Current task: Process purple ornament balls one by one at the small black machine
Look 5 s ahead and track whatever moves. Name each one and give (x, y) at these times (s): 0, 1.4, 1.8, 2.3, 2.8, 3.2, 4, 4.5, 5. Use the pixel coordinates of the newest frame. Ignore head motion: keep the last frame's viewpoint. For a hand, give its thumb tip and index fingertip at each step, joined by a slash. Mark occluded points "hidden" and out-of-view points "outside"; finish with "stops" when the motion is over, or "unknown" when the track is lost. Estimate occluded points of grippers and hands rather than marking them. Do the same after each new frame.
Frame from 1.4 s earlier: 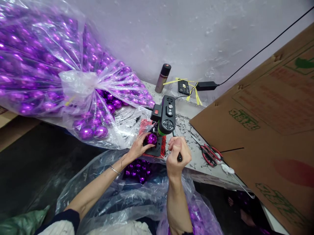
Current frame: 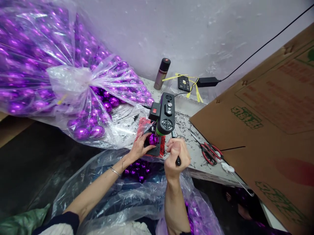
black machine lever handle: (178, 156) (167, 158) (174, 158) (173, 158) (180, 154) (179, 155) (169, 160) (168, 160) (166, 158)
purple ornament ball: (153, 140) (154, 139) (149, 159) hidden hidden hidden hidden hidden hidden
purple ornament ball: hidden hidden hidden hidden (136, 130) (146, 135) (153, 141) stops
left hand: (154, 146)/(152, 134) (155, 145)/(153, 134) (146, 156)/(144, 138) (121, 105)/(116, 97) (135, 127)/(135, 125) (150, 139)/(143, 131) (156, 147)/(153, 134) stops
right hand: (175, 144)/(166, 153) (167, 152)/(161, 157) (173, 146)/(164, 154) (172, 148)/(163, 156) (177, 140)/(169, 152) (176, 141)/(167, 152) (169, 152)/(160, 156) (168, 154)/(160, 157) (165, 154)/(159, 156)

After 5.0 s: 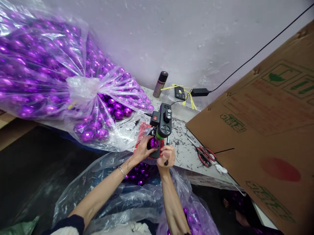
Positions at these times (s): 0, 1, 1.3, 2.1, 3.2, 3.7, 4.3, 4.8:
black machine lever handle: (167, 159) (172, 157) (172, 156) (178, 153) (169, 159) (169, 160) (179, 152) (173, 157)
purple ornament ball: hidden hidden hidden (150, 142) (153, 144) (154, 144) (150, 149) hidden
left hand: (156, 149)/(154, 138) (130, 112)/(128, 111) (136, 114)/(133, 113) (153, 147)/(149, 137) (156, 150)/(154, 138) (157, 149)/(154, 138) (152, 156)/(151, 144) (124, 119)/(124, 113)
right hand: (166, 154)/(160, 157) (170, 147)/(164, 155) (171, 147)/(164, 156) (175, 143)/(168, 150) (169, 153)/(162, 156) (168, 154)/(161, 157) (175, 142)/(169, 152) (170, 147)/(165, 156)

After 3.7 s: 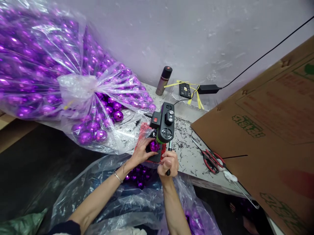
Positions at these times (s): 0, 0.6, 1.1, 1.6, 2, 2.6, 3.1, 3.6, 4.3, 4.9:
black machine lever handle: (169, 167) (181, 160) (173, 164) (180, 160) (178, 163) (174, 165) (169, 167) (168, 167) (181, 160) (173, 164)
purple ornament ball: (155, 146) (150, 152) hidden hidden hidden hidden hidden hidden hidden hidden
purple ornament ball: hidden hidden hidden (141, 138) (151, 143) (154, 145) (154, 146) (154, 145) (150, 152) hidden
left hand: (158, 152)/(155, 139) (152, 160)/(152, 146) (124, 118)/(124, 112) (142, 138)/(141, 131) (153, 149)/(149, 138) (156, 152)/(154, 139) (156, 152)/(154, 139) (156, 152)/(154, 138) (153, 161)/(152, 147) (121, 110)/(121, 105)
right hand: (168, 161)/(161, 163) (176, 149)/(169, 160) (171, 154)/(164, 163) (177, 147)/(170, 158) (175, 150)/(167, 159) (172, 155)/(164, 161) (168, 160)/(160, 162) (168, 161)/(161, 163) (177, 150)/(169, 160) (172, 154)/(164, 162)

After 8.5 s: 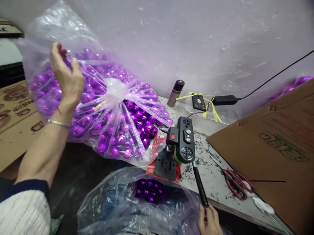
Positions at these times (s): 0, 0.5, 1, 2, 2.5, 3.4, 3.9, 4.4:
black machine lever handle: (200, 187) (200, 187) (200, 187) (200, 187) (200, 187) (200, 187) (200, 187) (190, 190)
purple ornament ball: hidden hidden (154, 135) (119, 160) (152, 173) (168, 161) stops
right hand: (200, 209)/(200, 202) (198, 208)/(196, 200) (194, 211)/(192, 203) (124, 174)/(120, 165) (156, 186)/(158, 175) (172, 206)/(166, 197) (188, 186)/(193, 177) (188, 182)/(179, 183)

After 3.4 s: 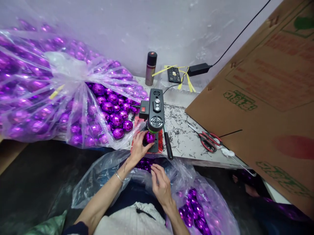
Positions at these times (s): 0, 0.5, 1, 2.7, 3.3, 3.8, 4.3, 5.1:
black machine lever handle: (168, 146) (168, 148) (162, 153) (156, 155) (168, 145) stops
open clear plastic bag: (128, 176) (128, 176) (128, 176) (128, 176) (128, 176) (132, 187) (130, 192) (130, 187)
purple ornament ball: (150, 138) (150, 137) (151, 138) (151, 138) (143, 166) hidden hidden hidden
purple ornament ball: (128, 126) (128, 126) (128, 126) (128, 126) (128, 126) (128, 126) (127, 126) (130, 137)
left hand: (152, 142)/(147, 131) (153, 143)/(148, 131) (154, 143)/(149, 132) (153, 143)/(149, 132) (144, 174)/(142, 158) (123, 217)/(131, 199) (124, 135)/(128, 133) (121, 132)/(129, 135)
right hand: (155, 172)/(149, 167) (158, 150)/(161, 141) (160, 148)/(155, 151) (159, 146)/(155, 151) (163, 153)/(166, 145) (155, 206)/(161, 218) (154, 178)/(155, 184) (139, 179)/(139, 183)

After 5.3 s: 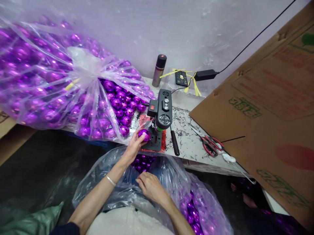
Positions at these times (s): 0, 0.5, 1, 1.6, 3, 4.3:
black machine lever handle: (175, 144) (175, 144) (175, 148) (168, 151) (171, 149) (174, 149)
purple ornament ball: (144, 136) (153, 136) (155, 137) (156, 138) hidden hidden
left hand: (144, 134)/(143, 128) (156, 141)/(152, 130) (158, 142)/(154, 130) (158, 142)/(155, 131) (129, 124)/(132, 116) (158, 142)/(155, 131)
right hand: (138, 180)/(137, 182) (147, 178)/(144, 182) (166, 140)/(164, 139) (168, 144)/(161, 147) (169, 138)/(163, 146) (171, 137)/(164, 144)

